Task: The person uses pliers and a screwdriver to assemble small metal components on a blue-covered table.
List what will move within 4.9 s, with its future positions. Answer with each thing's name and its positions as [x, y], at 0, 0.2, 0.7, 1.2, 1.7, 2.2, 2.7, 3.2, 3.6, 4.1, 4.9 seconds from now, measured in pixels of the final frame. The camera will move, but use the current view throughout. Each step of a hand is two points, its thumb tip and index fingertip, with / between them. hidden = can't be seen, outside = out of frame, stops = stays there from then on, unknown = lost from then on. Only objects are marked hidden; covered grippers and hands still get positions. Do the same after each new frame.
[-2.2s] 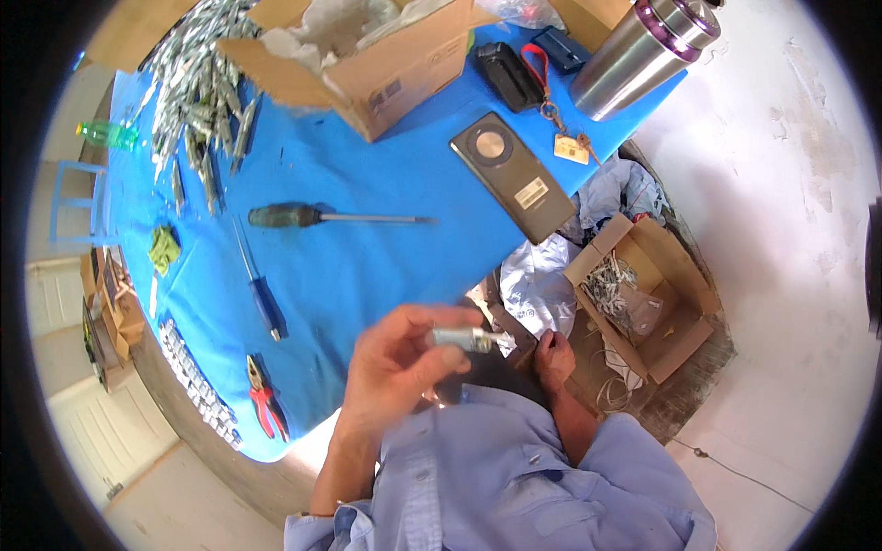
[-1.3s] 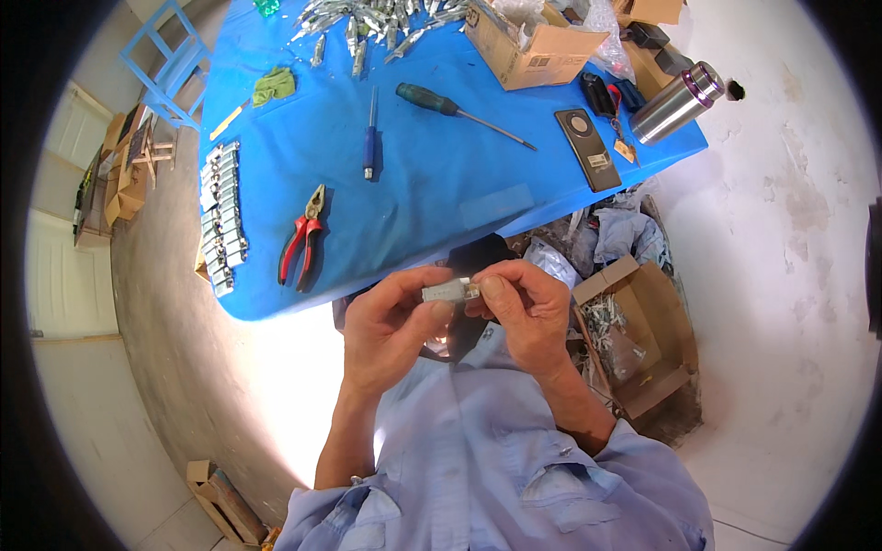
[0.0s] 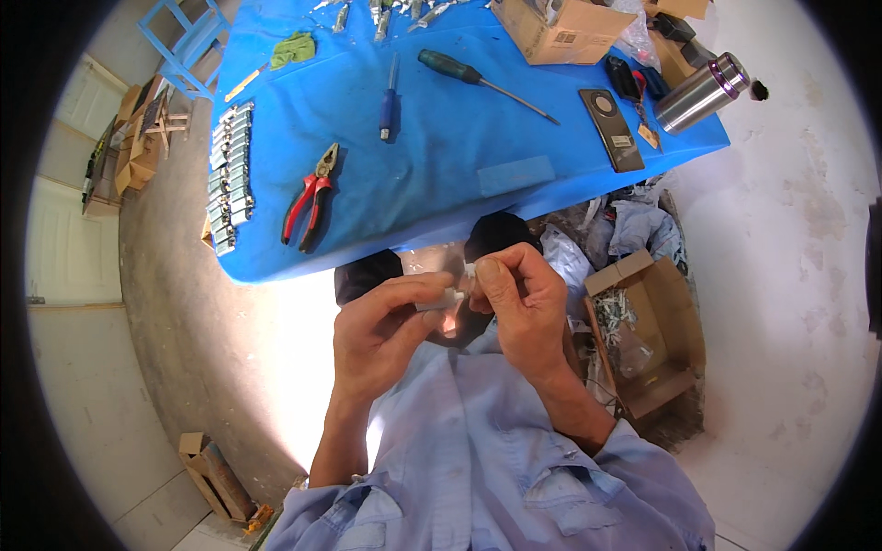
small silver metal lock component: [441, 299] [432, 294] [429, 288] [436, 283] [437, 284] [432, 284] [429, 286] [412, 287] [415, 286] [443, 285] [471, 269]
small white plastic key insert: [470, 271] [470, 275] [455, 290] [459, 289] [459, 290] [458, 287] [457, 285] hidden hidden hidden hidden
left hand: [437, 318]/[437, 294] [431, 311]/[423, 284] [426, 300]/[420, 276] [432, 294]/[426, 271] [435, 294]/[430, 271] [429, 296]/[426, 273] [428, 296]/[423, 273] [410, 295]/[405, 274] [410, 295]/[410, 272] [437, 295]/[433, 268] [438, 288]/[436, 277]
right hand: [488, 263]/[481, 274] [486, 267]/[475, 271] [467, 290]/[457, 282] [466, 291]/[457, 280] [468, 293]/[455, 278] [471, 284]/[452, 275] [468, 285]/[451, 275] [578, 267]/[574, 261] [634, 316]/[640, 314] [504, 286]/[501, 263] [493, 262]/[471, 259]

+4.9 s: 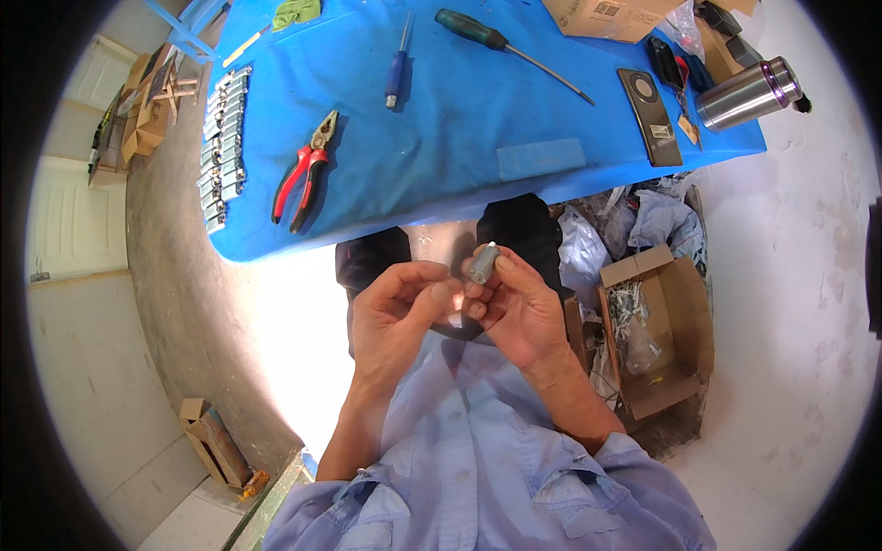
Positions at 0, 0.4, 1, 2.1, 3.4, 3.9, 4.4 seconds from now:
small silver metal lock component: [482, 263] [471, 268] [449, 286] [289, 288] [238, 212] [235, 208] [233, 206]
left hand: [443, 285]/[442, 270] [443, 293]/[444, 277] [439, 305]/[435, 282] [309, 273]/[292, 249] [242, 224]/[233, 208] [235, 223]/[234, 204] [239, 218]/[234, 200]
right hand: [508, 258]/[483, 252] [492, 265]/[471, 257] [459, 298]/[452, 267] [427, 257]/[424, 246] [486, 133]/[482, 125] stops

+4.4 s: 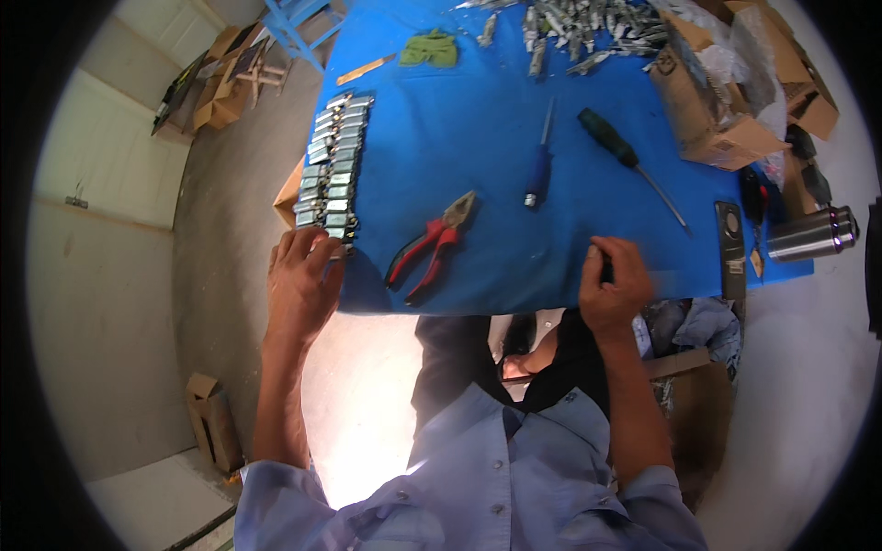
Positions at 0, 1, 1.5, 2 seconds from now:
red and black pliers: [438, 240] [492, 160] stops
left hand: [339, 262]/[338, 243] [497, 180]/[477, 156] [465, 203]/[450, 188] [472, 203]/[461, 190]
right hand: [597, 249]/[597, 241] [584, 257]/[589, 252] [579, 282]/[584, 272] [579, 286]/[580, 276]

